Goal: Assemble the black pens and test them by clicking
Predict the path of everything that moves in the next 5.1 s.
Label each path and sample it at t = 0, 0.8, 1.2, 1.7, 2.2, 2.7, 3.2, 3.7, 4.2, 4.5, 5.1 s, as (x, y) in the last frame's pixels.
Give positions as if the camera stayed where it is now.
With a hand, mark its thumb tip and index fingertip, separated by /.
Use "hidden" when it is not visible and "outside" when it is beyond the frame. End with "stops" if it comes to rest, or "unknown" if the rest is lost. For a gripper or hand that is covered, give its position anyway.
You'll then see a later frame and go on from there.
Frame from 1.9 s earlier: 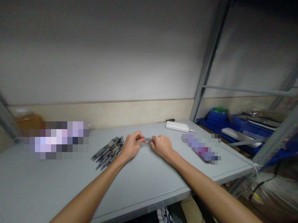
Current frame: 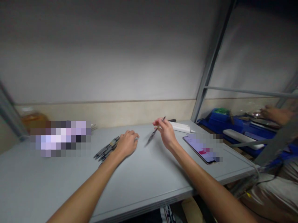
black and grey click pen: (155, 131) (161, 130) (161, 131) (162, 132) (164, 136) (180, 142) (185, 142) stops
black and grey click pen: hidden hidden hidden hidden hidden hidden hidden (142, 144) (145, 139) (149, 142) (148, 139)
left hand: (137, 140)/(139, 138) (138, 142)/(138, 144) (137, 142)/(138, 144) (132, 141)/(134, 139) (126, 142)/(128, 140) (125, 142)/(128, 140) (127, 144)/(130, 142) (139, 145)/(144, 139) (143, 141)/(146, 140) (143, 142)/(145, 143) (148, 143)/(148, 142)
right hand: (159, 119)/(157, 122) (164, 112)/(165, 122) (163, 113)/(165, 122) (162, 115)/(165, 122) (159, 123)/(158, 124) (176, 138)/(176, 138) (158, 152)/(156, 152) (143, 146)/(144, 144) (148, 142)/(148, 139) (149, 141)/(151, 143) (150, 139)/(151, 141)

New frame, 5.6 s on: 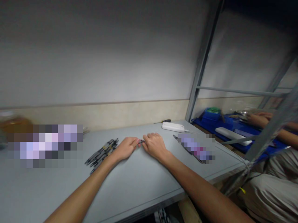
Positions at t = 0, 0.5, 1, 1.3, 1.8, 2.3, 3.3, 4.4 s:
black and grey click pen: (142, 141) (140, 137) (139, 137) (141, 138) (140, 136) (140, 136) (140, 133) (141, 130)
left hand: (140, 139)/(138, 148) (136, 137)/(137, 141) (134, 136)/(134, 139) (134, 136)/(132, 138) (134, 135)/(131, 136) (134, 135)/(131, 136) (134, 134)/(131, 135) (130, 131)/(128, 134)
right hand: (143, 141)/(144, 140) (143, 139)/(144, 140) (146, 137)/(147, 141) (145, 140)/(146, 136) (147, 134)/(148, 138) (147, 133)/(148, 137) (150, 134)/(148, 132) (156, 129)/(154, 128)

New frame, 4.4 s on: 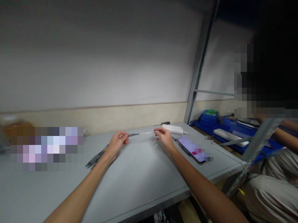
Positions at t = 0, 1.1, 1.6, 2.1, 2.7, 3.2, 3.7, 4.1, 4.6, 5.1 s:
black and grey click pen: (141, 133) (141, 135) (142, 138) (141, 137) (141, 137) (141, 136) (140, 136) (140, 137) (139, 138) (141, 140)
left hand: (130, 134)/(128, 137) (134, 136)/(132, 138) (136, 139)/(133, 140) (134, 138)/(132, 138) stops
right hand: (156, 132)/(154, 130) (150, 135)/(149, 133) (151, 133)/(149, 134) (150, 131)/(152, 143) (148, 137)/(149, 137) (148, 134)/(148, 135) (148, 134)/(148, 135) (147, 137)/(147, 138) (147, 138)/(146, 137) (146, 139)/(147, 142)

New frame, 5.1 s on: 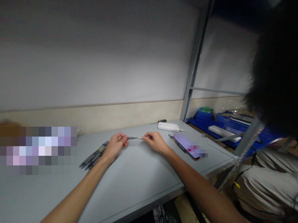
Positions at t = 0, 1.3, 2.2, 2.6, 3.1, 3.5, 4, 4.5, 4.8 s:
black and grey click pen: (137, 138) (160, 135) (159, 138) (160, 139) (159, 133) (166, 139) (168, 140) (170, 141) (170, 141)
left hand: (129, 136)/(127, 138) (144, 147)/(144, 139) (139, 147)/(139, 149) (138, 148)/(139, 150) (128, 144)/(129, 143) (120, 148)/(123, 146) (117, 147)/(121, 144) (135, 147)/(135, 141) (134, 143)/(134, 141)
right hand: (142, 137)/(143, 140) (166, 120)/(163, 123) (162, 120)/(162, 129) (162, 123)/(163, 130) (158, 126)/(154, 125) (164, 137)/(162, 134) (162, 136)/(159, 135) (137, 150)/(136, 144) (140, 140)/(141, 140)

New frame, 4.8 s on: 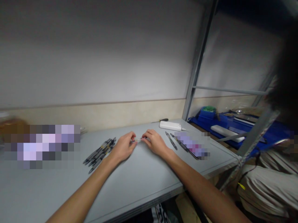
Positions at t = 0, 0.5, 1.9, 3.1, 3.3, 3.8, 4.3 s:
left hand: (136, 141)/(136, 140) (138, 144)/(139, 143) (138, 141)/(139, 144) (133, 134)/(131, 143) (131, 135)/(130, 143) stops
right hand: (142, 139)/(142, 139) (142, 143)/(143, 143) (145, 138)/(148, 141) (141, 138)/(144, 137) (142, 139)/(142, 138) (143, 139)/(144, 134) (143, 137)/(143, 137)

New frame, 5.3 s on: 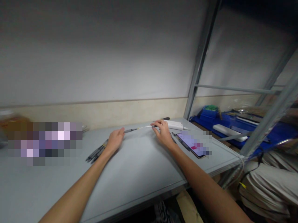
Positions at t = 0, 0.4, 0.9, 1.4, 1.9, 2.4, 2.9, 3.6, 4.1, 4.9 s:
black and grey click pen: (136, 129) (137, 129) (138, 131) (139, 134) (139, 132) (140, 132) (139, 132) (139, 133) (142, 133) (157, 135)
left hand: (124, 128)/(122, 137) (125, 128)/(123, 137) (128, 129)/(126, 139) (134, 132)/(132, 134) (132, 131)/(131, 132) (133, 131)/(131, 132) (132, 130)/(130, 132) (132, 130)/(130, 133) (132, 131)/(133, 133) (145, 141)/(144, 138)
right hand: (153, 127)/(150, 125) (152, 129)/(149, 127) (149, 132)/(147, 129) (146, 133)/(143, 133) (148, 129)/(148, 137) (150, 127)/(151, 137) (148, 129)/(148, 135) (146, 133)/(147, 140) (149, 131)/(154, 137) (159, 119)/(158, 126)

